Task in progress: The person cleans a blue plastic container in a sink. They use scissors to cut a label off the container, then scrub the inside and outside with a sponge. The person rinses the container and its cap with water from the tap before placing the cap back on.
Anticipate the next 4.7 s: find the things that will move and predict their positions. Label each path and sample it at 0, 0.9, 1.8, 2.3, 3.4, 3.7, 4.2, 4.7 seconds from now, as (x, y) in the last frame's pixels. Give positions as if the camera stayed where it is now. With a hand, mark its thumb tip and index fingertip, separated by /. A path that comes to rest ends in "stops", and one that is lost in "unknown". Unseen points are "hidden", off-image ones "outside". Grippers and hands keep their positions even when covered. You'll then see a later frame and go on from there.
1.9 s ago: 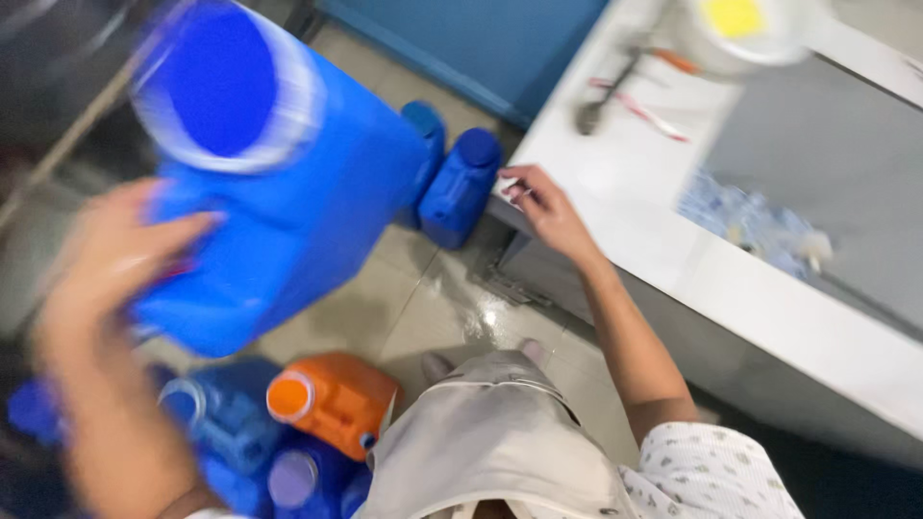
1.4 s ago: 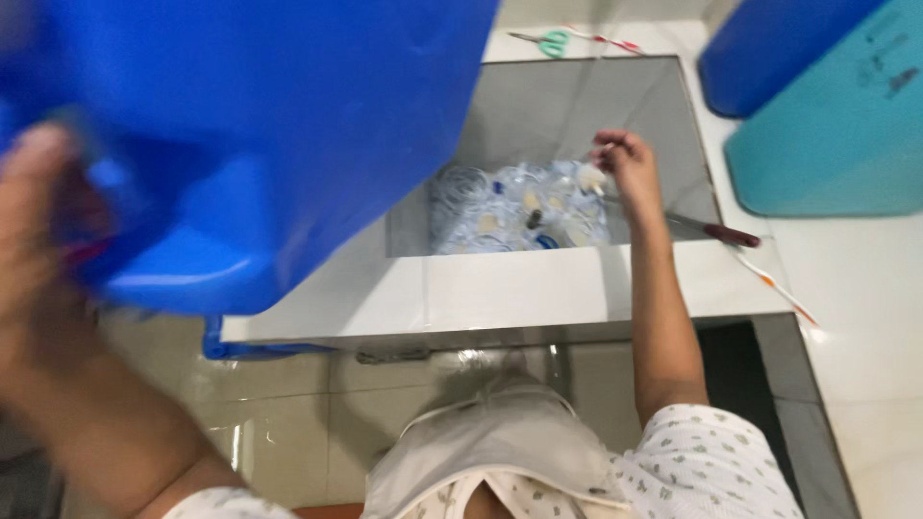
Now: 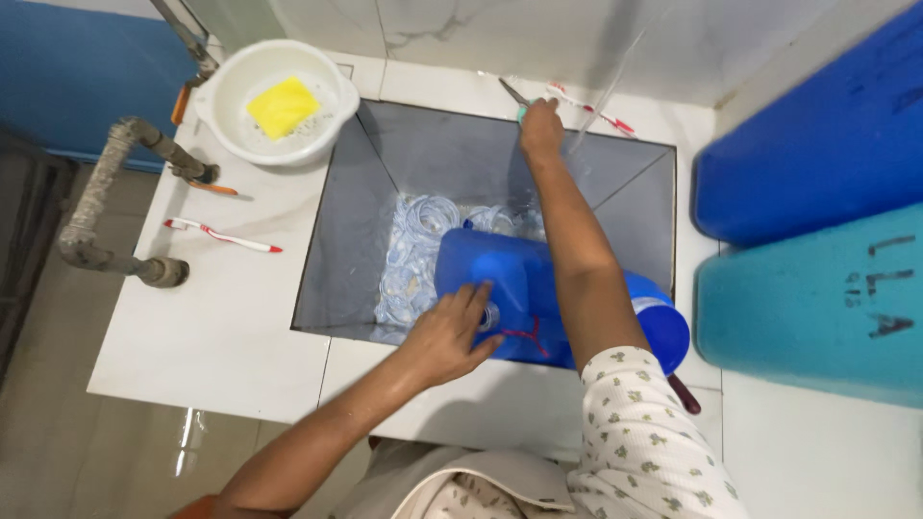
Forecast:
blue plastic water container: (541, 296) (494, 367) (494, 367) (494, 367) (494, 367) (494, 367) (494, 367) (393, 341)
large blue cap: (660, 336) (660, 336) (660, 336) (660, 336) (660, 336) (660, 336) (660, 336) (463, 310)
small blue cap: (486, 316) (357, 292) (338, 325) (330, 328) (346, 313) (326, 280) (284, 258) (230, 295)
green-handled scissors: (522, 104) (410, 331) (384, 305) (375, 296) (418, 226) (488, 190) (675, 269) (486, 280)
red and white toothbrush: (222, 235) (222, 235) (222, 235) (222, 235) (222, 235) (222, 235) (217, 229) (188, 246)
long white plastic seal strip: (643, 306) (643, 306) (643, 306) (643, 306) (643, 306) (643, 306) (643, 306) (448, 297)
left hand: (493, 337)/(485, 298) (382, 276)/(377, 263) (367, 317)/(363, 292) (361, 312)/(364, 290) (388, 289)/(379, 280) (338, 253)/(338, 242) (288, 235)/(281, 238) (425, 282)/(432, 268)
right hand: (531, 112)/(536, 106) (410, 339)/(413, 353) (375, 325)/(381, 303) (372, 309)/(378, 301) (407, 252)/(415, 240) (513, 215)/(511, 202) (672, 281)/(687, 280) (483, 302)/(489, 291)

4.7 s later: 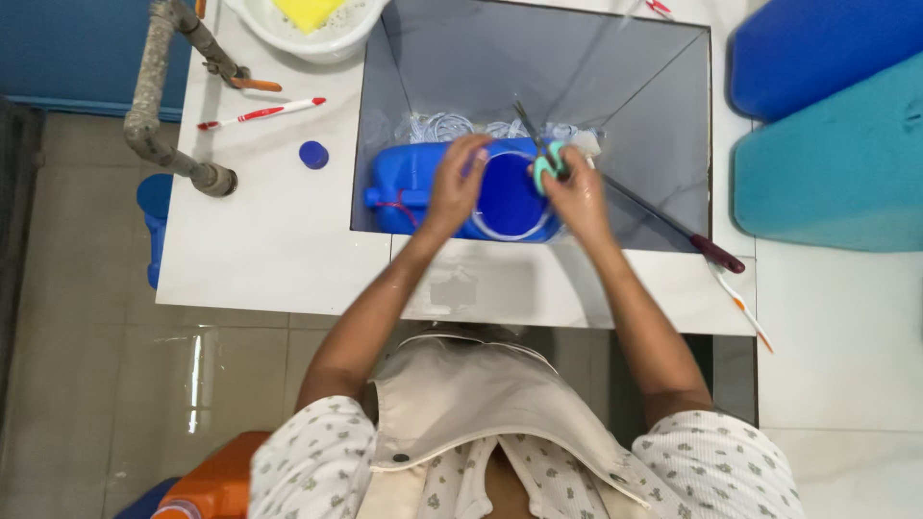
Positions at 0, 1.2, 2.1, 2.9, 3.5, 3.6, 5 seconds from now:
large blue cap: (511, 195) (502, 209) (464, 159) (464, 190) (380, 64) (339, 47) (360, 96)
green-handled scissors: (541, 148) (503, 136) (487, 188) (464, 138) (524, 22) (529, 32) outside
yellow and green sponge: (309, 10) (309, 10) (309, 10) (309, 10) (309, 10) (309, 10) (350, 12)
long white plastic seal strip: (480, 205) (476, 177) (454, 113) (444, 136) (468, 81) (460, 95) hidden
left hand: (482, 152)/(487, 140) (489, 207)/(459, 177) (455, 150)/(446, 115) (465, 162)/(464, 133) (377, 111)/(347, 92) (350, 97)/(312, 78) (328, 92)/(364, 81)
right hand: (539, 171)/(543, 161) (493, 160)/(492, 149) (502, 186)/(473, 222) (483, 148)/(481, 122) (536, 36)/(541, 25) (546, 43)/(549, 37) (357, 42)/outside

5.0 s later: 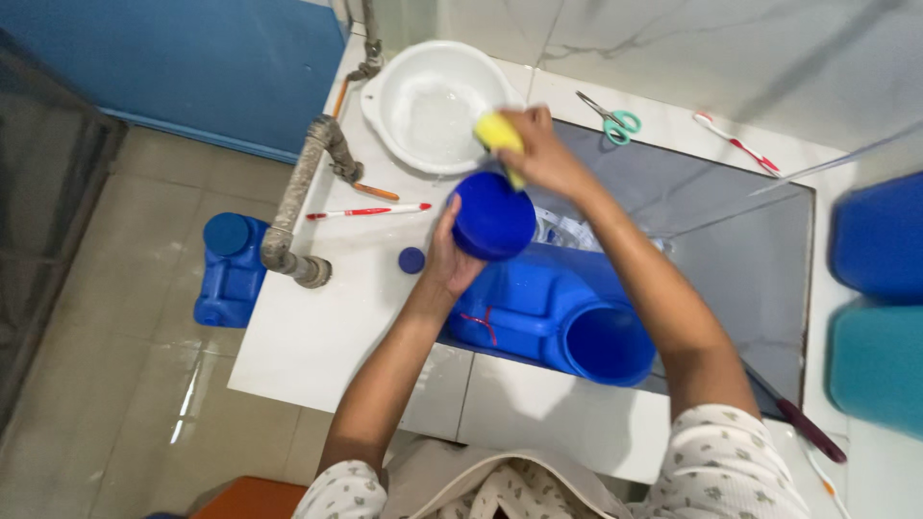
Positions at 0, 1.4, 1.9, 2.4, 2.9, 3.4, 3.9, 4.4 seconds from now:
blue plastic water container: (545, 313) (558, 307) (625, 272) (595, 260) (581, 235) (535, 259) (534, 260) (530, 251)
large blue cap: (492, 216) (412, 228) stops
yellow and green sponge: (500, 140) (456, 111) (650, 235) (671, 155) (581, 256) (539, 244) (587, 208) (589, 191)
left hand: (454, 198)/(486, 188) (514, 308)/(512, 266) (644, 282)/(624, 258) (603, 261)/(573, 249) (556, 217)/(533, 228) (487, 222)/(469, 243) (492, 223)/(474, 245) (485, 219)/(468, 240)
right hand: (491, 156)/(493, 113) (461, 129)/(459, 95) (653, 241)/(658, 229) (667, 159)/(666, 155) (579, 262)/(581, 241) (528, 257)/(541, 243) (582, 212)/(583, 215) (585, 207)/(593, 203)

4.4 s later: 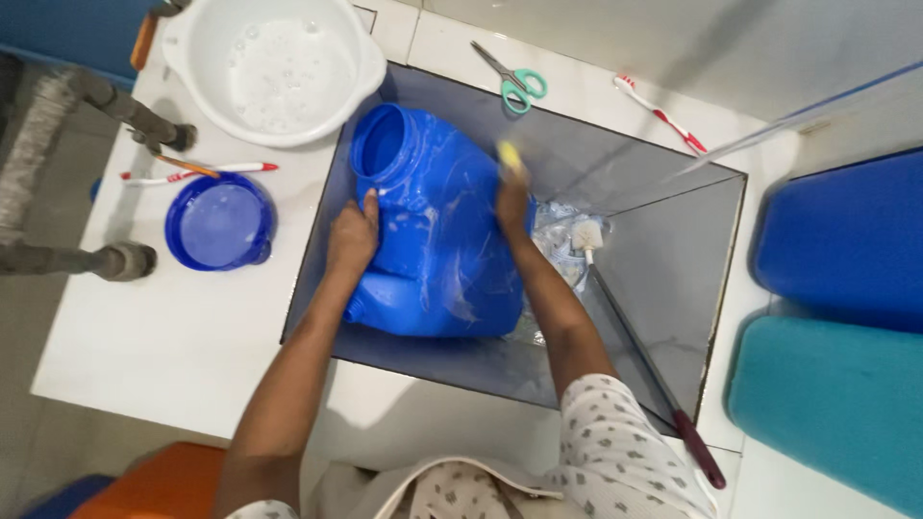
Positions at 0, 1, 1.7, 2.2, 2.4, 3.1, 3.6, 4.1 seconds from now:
blue plastic water container: (437, 231) (469, 277) (478, 267) (472, 260) (469, 261) (460, 253) (493, 249) (543, 279)
yellow and green sponge: (509, 157) (561, 191) (454, 168) (546, 148) (544, 165) (554, 239) (489, 253) (654, 207)
left hand: (370, 200)/(360, 222) (446, 271)/(438, 271) (448, 215)/(431, 203) (474, 235)/(462, 207) (471, 242)/(457, 222) (429, 191)/(413, 185) (488, 200)/(462, 161) (561, 265)/(521, 231)
right hand: (506, 176)/(518, 170) (560, 209)/(569, 199) (461, 174)/(476, 152) (547, 136)/(538, 132) (553, 143)/(547, 140) (542, 214)/(563, 216) (490, 270)/(490, 239) (671, 212)/(652, 197)

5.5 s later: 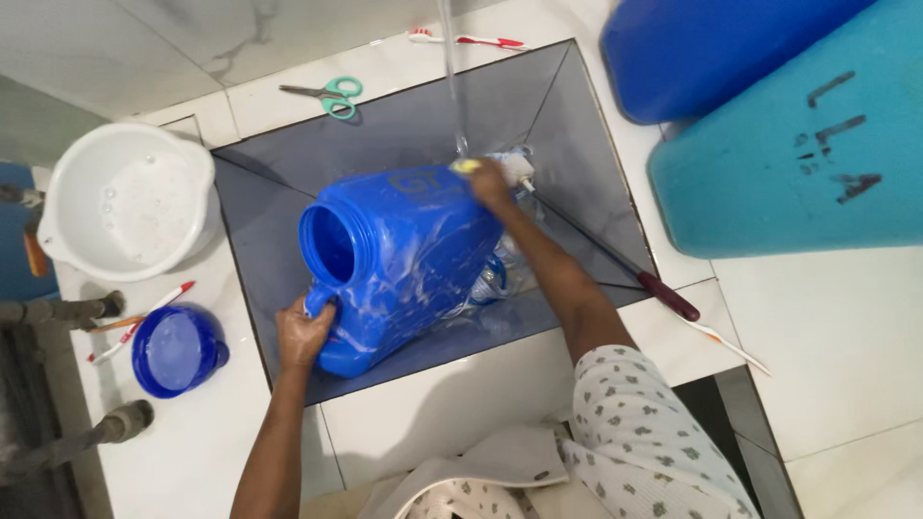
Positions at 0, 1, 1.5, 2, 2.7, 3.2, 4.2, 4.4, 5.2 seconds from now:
blue plastic water container: (404, 264) (396, 261) (436, 221) (441, 214) (453, 207) (478, 183) (386, 264) (376, 268) (228, 311)
green-handled scissors: (326, 95) (326, 95) (326, 95) (326, 95) (326, 95) (326, 95) (317, 95) (333, 95) (487, 191)
yellow and green sponge: (466, 169) (117, 190) (130, 187) stops
left hand: (331, 301)/(325, 299) (348, 277)/(345, 278) (426, 219)/(407, 213) (444, 212)/(419, 204) (451, 187)/(432, 169) (523, 130)/(517, 94) (347, 285)/(330, 275) (342, 286)/(327, 276) (39, 350)/(22, 350)
right hand: (476, 163)/(480, 158) (169, 208)/(137, 160) (501, 68)/(488, 92) (476, 47)/(460, 52) (472, 51)/(466, 66) (487, 45)/(466, 51) (350, 92)/(353, 80) (363, 94)/(369, 91) (515, 189)/(506, 155)

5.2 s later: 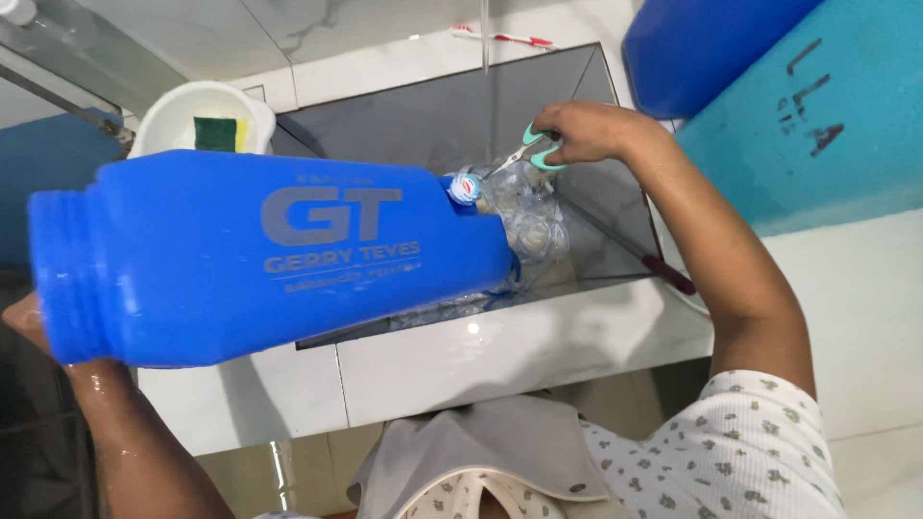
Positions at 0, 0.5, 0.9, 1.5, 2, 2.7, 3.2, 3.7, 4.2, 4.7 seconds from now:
blue plastic water container: (274, 259) (251, 240) (244, 249) (257, 243) (257, 265) (327, 245) (364, 231) (387, 223) (437, 195) (487, 156)
green-handled scissors: (522, 153) (521, 146) (509, 126) (517, 184) (508, 186) (464, 128) (435, 81) (413, 46) (402, 33) (402, 33)
left hand: (115, 265)/(100, 266) (112, 270)/(101, 271) (111, 271)/(102, 272) (119, 274)/(112, 274) (116, 280)/(110, 282) (197, 296)/(187, 315) (255, 270)/(246, 272) (315, 255)/(308, 247) (422, 191)/(400, 185) (501, 116)/(478, 87)
right hand: (546, 165)/(539, 135) (550, 157)/(536, 122) (540, 131)/(517, 104) (535, 200)/(548, 179) (534, 196)/(534, 173) (478, 144)/(482, 134) (487, 117)/(487, 114) (433, 69)/(435, 65) (473, 48)/(469, 64) (493, 3)/(482, 23)

